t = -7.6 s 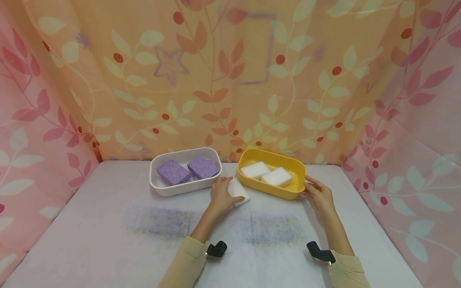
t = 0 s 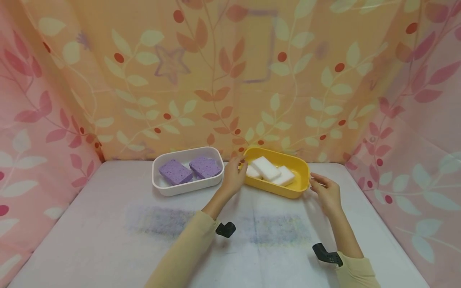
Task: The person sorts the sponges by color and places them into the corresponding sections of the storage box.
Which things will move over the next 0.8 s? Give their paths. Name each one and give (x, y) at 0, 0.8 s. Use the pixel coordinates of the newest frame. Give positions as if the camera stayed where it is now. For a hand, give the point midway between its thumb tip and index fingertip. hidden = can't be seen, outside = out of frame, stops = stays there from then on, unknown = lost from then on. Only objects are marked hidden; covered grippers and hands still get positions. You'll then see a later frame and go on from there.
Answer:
left hand: (246, 160) (220, 166)

